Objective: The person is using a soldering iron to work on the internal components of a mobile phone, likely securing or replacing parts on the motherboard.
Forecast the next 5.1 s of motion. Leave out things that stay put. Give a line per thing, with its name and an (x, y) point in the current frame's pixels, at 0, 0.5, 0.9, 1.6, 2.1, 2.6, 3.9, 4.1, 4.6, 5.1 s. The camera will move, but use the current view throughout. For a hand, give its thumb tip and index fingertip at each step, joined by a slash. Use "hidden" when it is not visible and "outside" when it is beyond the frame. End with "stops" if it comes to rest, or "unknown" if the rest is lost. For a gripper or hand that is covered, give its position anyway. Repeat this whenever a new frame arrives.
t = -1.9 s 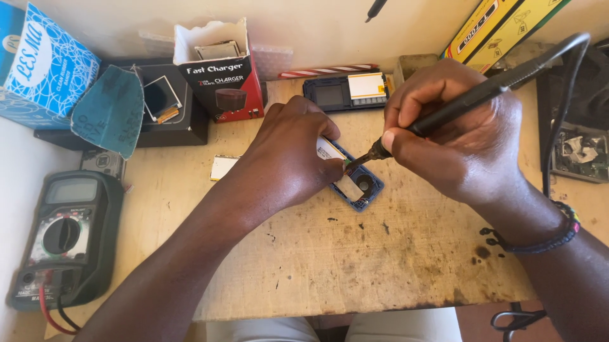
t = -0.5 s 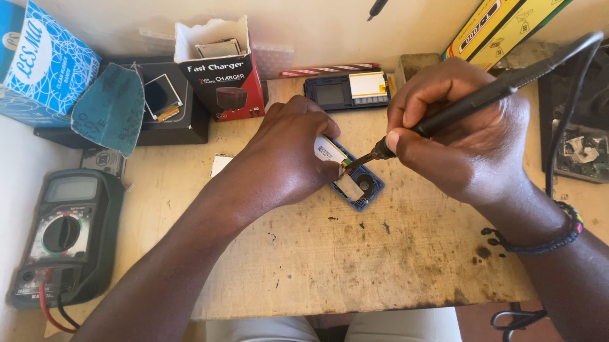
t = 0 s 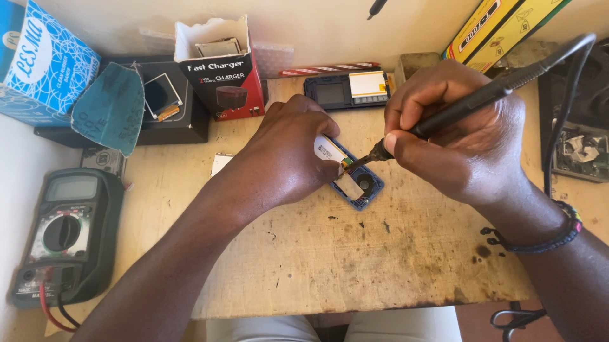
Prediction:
black soldering iron: (460, 108) (461, 107) (460, 107) (465, 105) (478, 90) (474, 94) (463, 105) stops
open blue phone with exposed circuit board: (346, 172) (346, 171) (345, 171) (341, 173) (339, 158) stops
left hand: (342, 172)/(337, 141) (339, 171)/(337, 141) (341, 172)/(336, 141) (312, 188)/(345, 155) (325, 162)/(325, 142) (312, 196)/(322, 190) (299, 211)/(340, 162) (300, 208)/(340, 164) (310, 212)/(340, 166) (323, 216)/(335, 180)
right hand: (384, 129)/(409, 126) (386, 128)/(410, 126) (384, 130)/(410, 128) (389, 126)/(414, 123) (409, 104)/(433, 105) (397, 111)/(422, 110) (389, 118)/(413, 118) (394, 115)/(418, 112) (389, 117)/(416, 116) (392, 117)/(415, 118)

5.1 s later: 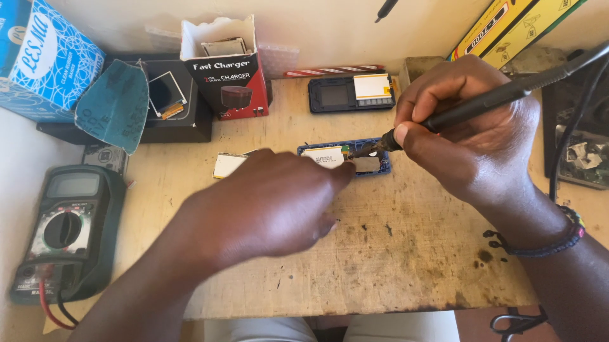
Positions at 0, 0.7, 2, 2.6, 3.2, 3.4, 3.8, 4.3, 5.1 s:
black soldering iron: (474, 106) (476, 107) (476, 111) (489, 109) (481, 115) (481, 114) (474, 117) (470, 117) (471, 111)
left hand: (327, 217)/(339, 182) (327, 186)/(336, 144) (325, 185)/(335, 147) (325, 183)/(337, 143) stops
right hand: (399, 120)/(423, 121) (397, 124)/(422, 123) (395, 130)/(422, 127) (408, 130)/(432, 125) (400, 132)/(428, 131) (399, 133)/(425, 131) (395, 131)/(421, 131) (393, 131)/(418, 131) (395, 125)/(418, 125)

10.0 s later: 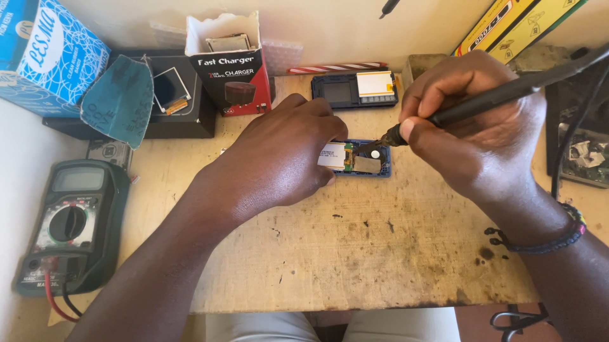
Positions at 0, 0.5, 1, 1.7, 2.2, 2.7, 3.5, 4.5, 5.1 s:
black soldering iron: (481, 102) (480, 100) (471, 102) (471, 101) (471, 100) (472, 98) (473, 97) (501, 64) outside
open blue phone with exposed circuit board: (344, 158) (344, 157) (344, 157) (344, 157) (344, 157) (345, 157) (344, 157) (356, 173) (356, 173)
left hand: (325, 175)/(341, 141) (325, 178)/(340, 140) (325, 175)/(341, 143) (326, 175)/(340, 143) (325, 175)/(340, 142) (323, 173)/(341, 143) (323, 173)/(341, 143) (313, 125)/(328, 124) (352, 96)/(359, 102)
right hand: (403, 116)/(428, 116) (404, 116)/(426, 114) (399, 118)/(420, 116) (398, 117)/(424, 116) (399, 114)/(421, 116) (399, 112)/(421, 112) (402, 111)/(424, 113) (456, 91)/(477, 72) (579, 17)/outside

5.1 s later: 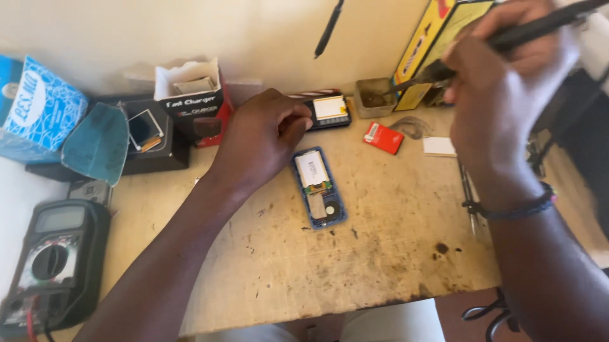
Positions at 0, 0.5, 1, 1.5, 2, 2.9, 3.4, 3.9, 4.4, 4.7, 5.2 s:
black soldering iron: (495, 46) (423, 65) (416, 67) (436, 56) (437, 60) (439, 67) (437, 70) (440, 60) (426, 72) (409, 89) (403, 107)
teal-backed sandpaper piece: (96, 143) (96, 143) (96, 143) (96, 143) (166, 129) (281, 105) (279, 99) (242, 90) (84, 83) (95, 96) (115, 124)
left hand: (302, 120)/(309, 125) (300, 121)/(305, 124) (294, 123)/(301, 128) (108, 86)/(116, 99) (102, 120)/(92, 141) (273, 115)/(273, 119) (276, 111)/(289, 102) (233, 106)/(216, 114) (79, 112)/(77, 109) (175, 143)/(173, 83) (291, 190)/(321, 167)
right hand: (458, 49)/(475, 36) (383, 68)/(400, 67) (382, 74)/(395, 67) (416, 41)/(440, 37) (397, 60)/(422, 59) (385, 83)/(403, 69) (388, 92)/(400, 72) (393, 76)/(407, 66) (391, 90)/(400, 80) (376, 109)/(384, 105) (367, 137)/(380, 125)

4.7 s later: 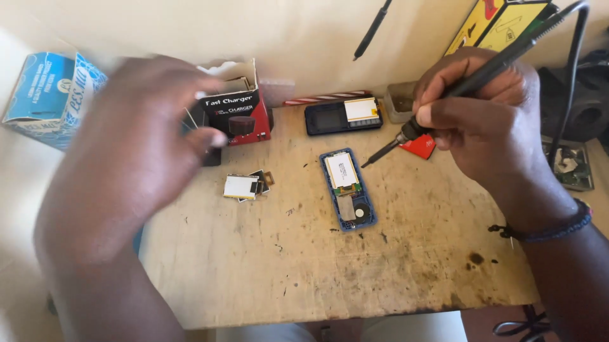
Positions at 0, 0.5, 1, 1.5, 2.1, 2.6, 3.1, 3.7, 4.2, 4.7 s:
black soldering iron: (459, 92) (452, 111) (441, 113) (435, 119) (431, 125) stops
teal-backed sandpaper piece: (145, 94) (164, 121) stops
left hand: (218, 141)/(220, 83) (324, 191)/(355, 170) (326, 200)/(339, 172) stops
right hand: (421, 113)/(430, 109) (409, 140)/(426, 128) (390, 142)/(405, 137) (381, 147)/(398, 143) (376, 148)/(391, 146) (379, 148)/(392, 146) (379, 148)/(391, 148) (381, 147)/(392, 147) (380, 149)/(390, 150) (379, 151)/(391, 150)

